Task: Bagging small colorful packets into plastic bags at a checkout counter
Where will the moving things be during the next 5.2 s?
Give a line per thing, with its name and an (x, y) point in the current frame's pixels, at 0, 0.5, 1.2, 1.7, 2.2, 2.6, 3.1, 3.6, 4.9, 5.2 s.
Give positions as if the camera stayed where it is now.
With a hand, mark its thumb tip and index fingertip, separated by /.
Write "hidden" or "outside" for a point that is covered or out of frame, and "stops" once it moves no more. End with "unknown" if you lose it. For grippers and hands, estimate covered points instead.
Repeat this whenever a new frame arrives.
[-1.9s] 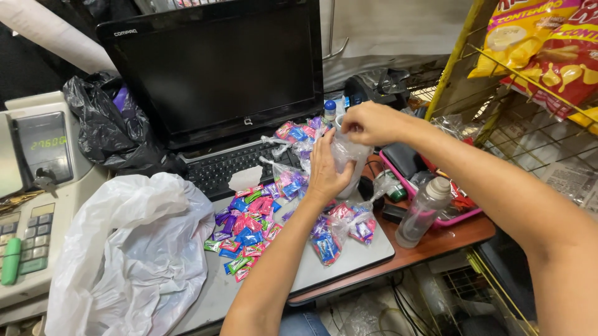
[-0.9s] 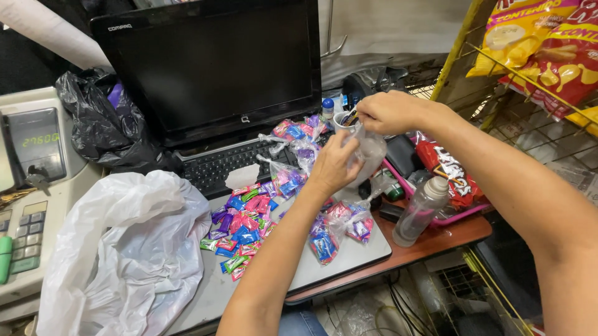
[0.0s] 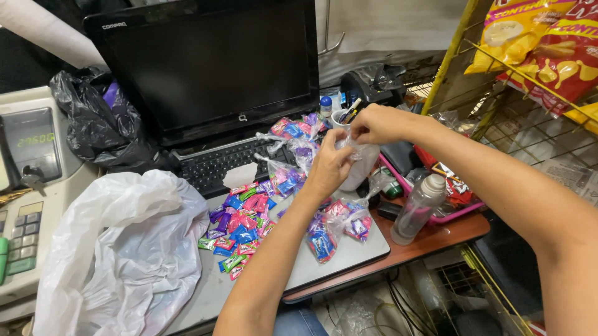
pack of clear plastic bags: (359, 162) (360, 158) (373, 139) stops
small clear plastic bag: hidden (357, 130) (369, 100) (299, 217) (258, 307) (269, 315) (269, 329) outside (269, 334) (248, 330)
bunch of pink candy packets: hidden hidden hidden hidden hidden hidden hidden hidden (254, 278) (239, 321)
left hand: (354, 157)/(351, 155) (356, 158)/(354, 149) (342, 134)/(332, 114) (293, 232)/(295, 227) outside/(224, 327) outside/(213, 331) outside/(209, 326) outside (247, 325)/(260, 326) (259, 325)/(252, 299)
right hand: (356, 144)/(354, 140) (362, 113)/(356, 109) (380, 67)/(377, 64) (293, 241)/(283, 204) (295, 259)/(294, 247) (327, 280)/(336, 262) (313, 299)/(322, 275) outside (242, 278)/(244, 258) (231, 318)/(229, 301)

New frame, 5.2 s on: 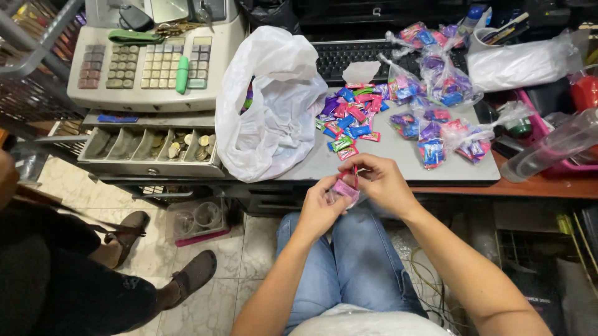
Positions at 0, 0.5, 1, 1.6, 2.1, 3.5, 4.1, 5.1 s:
small clear plastic bag: (346, 198) (339, 203) (344, 204) (346, 194) (332, 205) (351, 218) (347, 207) (343, 236)
silver smartphone: (169, 8) (169, 8) (169, 8) (169, 8) (169, 8) (169, 8) (169, 8) (258, 99)
white plastic shopping bag: (269, 103) (269, 103) (269, 103) (269, 103) (269, 103) (269, 103) (269, 103) (295, 109)
bunch of pink candy packets: (347, 185) (344, 202) (335, 208) (336, 193) hidden hidden hidden (341, 244)
green and pink candy packets: hidden hidden hidden (339, 159) (337, 191) hidden hidden hidden
purple candy packet: hidden hidden hidden hidden hidden (371, 130) (365, 161) hidden
left hand: (351, 199)/(348, 179) (342, 206)/(340, 181) (334, 213)/(335, 187) (338, 196)/(335, 172) (335, 204)/(333, 180) (342, 221)/(346, 197) (339, 211)/(339, 188) (268, 127)/(251, 110)
right hand: (340, 180)/(342, 166) (350, 212)/(339, 201) (346, 152)/(336, 147) (336, 164)/(336, 150) (338, 194)/(330, 190) (379, 140)/(373, 137) (372, 168)/(365, 168) (336, 232)/(332, 227)

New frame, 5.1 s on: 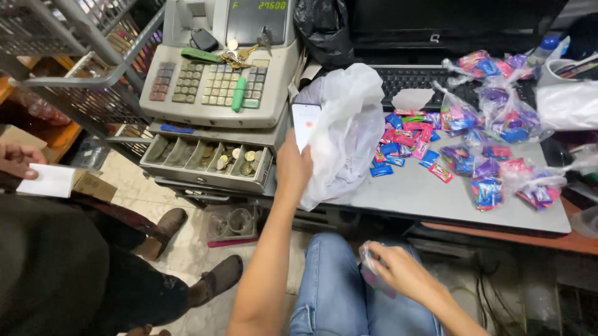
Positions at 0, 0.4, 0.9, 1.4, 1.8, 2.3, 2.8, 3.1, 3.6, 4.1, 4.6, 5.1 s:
small clear plastic bag: (375, 269) (366, 261) (365, 262) (364, 261) (376, 256) (393, 250) (390, 256) (391, 263) (399, 248) (404, 249) (401, 251) (404, 257)
silver smartphone: (306, 129) (321, 134) stops
bunch of pink candy packets: (372, 276) hidden hidden hidden hidden (372, 239) (372, 248) (372, 257) (367, 246) (366, 249) (357, 258) (386, 278)
green and pink candy packets: hidden hidden hidden hidden hidden (377, 248) (383, 257) (390, 263) (394, 256) (406, 255) (400, 255) (397, 266)
left hand: (309, 149)/(295, 132) (365, 203)/(351, 174) (362, 253)/(361, 251) (348, 259)/(358, 256) (364, 268)/(373, 266) (372, 254)/(373, 240) (374, 255)/(376, 249) (377, 260)/(383, 261) (358, 243)/(367, 231) (370, 249)/(369, 233) (369, 244)/(362, 250) (231, 139)/(255, 96)
right hand: (368, 264)/(363, 257) (363, 265)/(366, 263) (363, 270)/(357, 243) (371, 268)/(369, 269) (362, 292)/(370, 287) (381, 257)/(381, 228) (379, 265)/(378, 241) (383, 269)/(381, 259) (400, 256)/(399, 250) (412, 253)/(407, 242) (407, 253)/(404, 246) (401, 262)/(400, 260)

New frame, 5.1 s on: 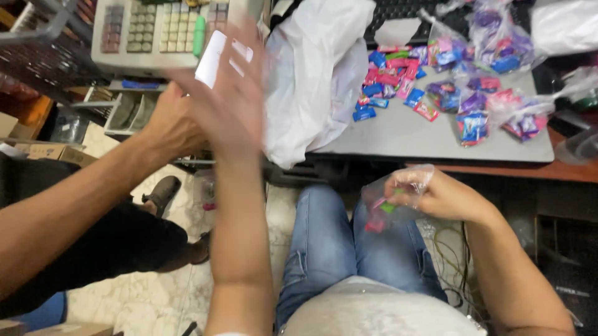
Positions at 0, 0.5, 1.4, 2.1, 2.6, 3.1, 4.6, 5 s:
small clear plastic bag: (394, 197) (402, 187) (409, 161) (408, 172) (402, 175) (362, 178) (372, 182) (380, 178)
bunch of pink candy packets: (376, 218) (368, 207) (373, 190) (381, 207) (381, 208) hidden hidden hidden
green and pink candy packets: (387, 206) (398, 190) (417, 153) (407, 168) (395, 192) hidden hidden hidden
blue candy packet: hidden hidden hidden hidden hidden (420, 97) (410, 96) (396, 131)
left hand: (193, 77)/(219, 26) (350, 144)/(383, 144) (375, 192)/(373, 174) (378, 187)/(385, 171) (367, 178)/(383, 176) (367, 190)/(367, 191) (362, 185)/(366, 159) (371, 178)/(371, 148)
right hand: (391, 202)/(390, 200) (401, 189)/(401, 184) (418, 149)/(418, 143) (409, 167)/(407, 162) (403, 180)/(402, 166) (364, 193)/(363, 183) (410, 104)/(405, 99) (396, 130)/(398, 120)

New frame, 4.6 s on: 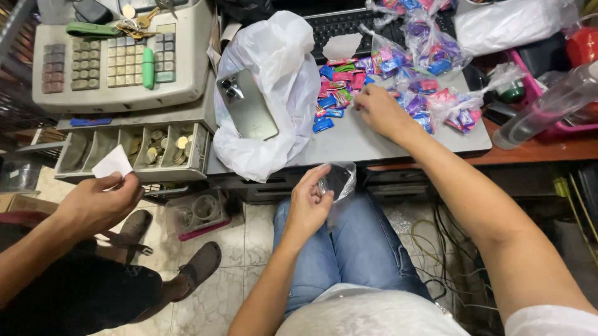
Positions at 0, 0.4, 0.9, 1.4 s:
blue candy packet: (361, 105) (351, 138) hidden hidden
pink candy packet: hidden hidden (340, 109) (340, 178)
left hand: (329, 194)/(329, 168) (336, 186)/(332, 157) (336, 190)/(333, 162) (343, 187)/(341, 156)
right hand: (363, 111)/(358, 108) (352, 138)/(352, 128) (353, 118)/(336, 109) (349, 169)/(334, 160)

